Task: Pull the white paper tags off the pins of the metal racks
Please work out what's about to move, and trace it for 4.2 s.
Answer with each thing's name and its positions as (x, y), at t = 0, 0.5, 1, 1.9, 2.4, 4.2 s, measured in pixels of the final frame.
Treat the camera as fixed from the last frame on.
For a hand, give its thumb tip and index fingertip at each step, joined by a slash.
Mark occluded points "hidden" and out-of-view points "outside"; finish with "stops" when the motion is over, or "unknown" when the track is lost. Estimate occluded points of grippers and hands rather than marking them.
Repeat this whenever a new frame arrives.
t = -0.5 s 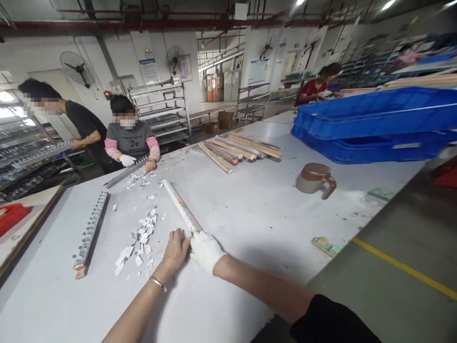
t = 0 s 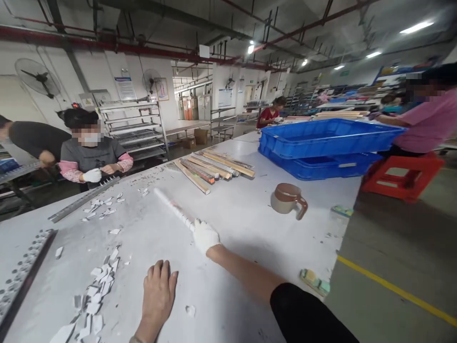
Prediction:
wooden pin rack with orange ends: (179, 223) (194, 203) stops
long grey rack with metal pins: (192, 176) (196, 179) (158, 258) outside outside outside
left hand: (173, 273)/(169, 263) (174, 283)/(170, 269) (157, 266)/(162, 263) (89, 328)/(95, 334) outside outside

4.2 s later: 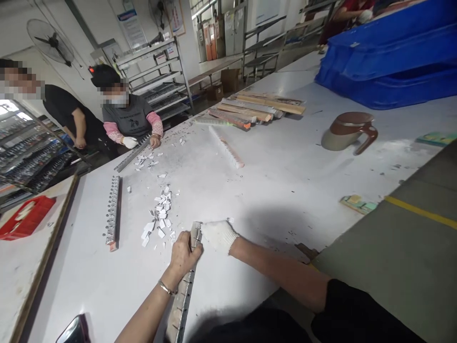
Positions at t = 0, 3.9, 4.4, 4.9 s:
long grey rack with metal pins: (185, 283) (184, 297) (184, 297) (186, 284)
left hand: (198, 244)/(194, 243) (196, 269)/(200, 275) (197, 260)/(193, 254) (165, 228)/(164, 230)

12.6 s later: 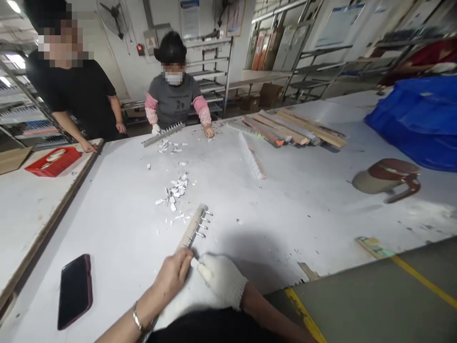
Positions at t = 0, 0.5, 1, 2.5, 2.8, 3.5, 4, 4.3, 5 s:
long grey rack with metal pins: (180, 259) (173, 270) (174, 264) (170, 277) (176, 265) (176, 257) (175, 257) (175, 261) (175, 261)
left hand: (190, 255)/(190, 258) (188, 251)/(185, 246) (186, 246)/(182, 243) (186, 256)/(183, 252) (184, 258)/(183, 251) (181, 224)/(176, 229) (183, 243)/(189, 245) (189, 257)/(183, 263) (191, 270)/(187, 281)

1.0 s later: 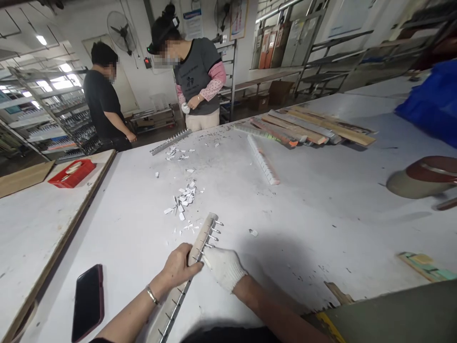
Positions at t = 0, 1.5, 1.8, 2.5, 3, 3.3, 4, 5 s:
long grey rack with metal pins: (184, 278) (180, 293) (185, 280) (185, 271) (184, 272) (183, 277) (183, 277) (179, 284)
left hand: (196, 258)/(192, 255) (196, 269)/(193, 265) (194, 271)/(194, 263) (190, 234)/(185, 240) (192, 256)/(198, 258) (199, 271)/(192, 278) (201, 286)/(197, 298) (193, 265)/(190, 256)

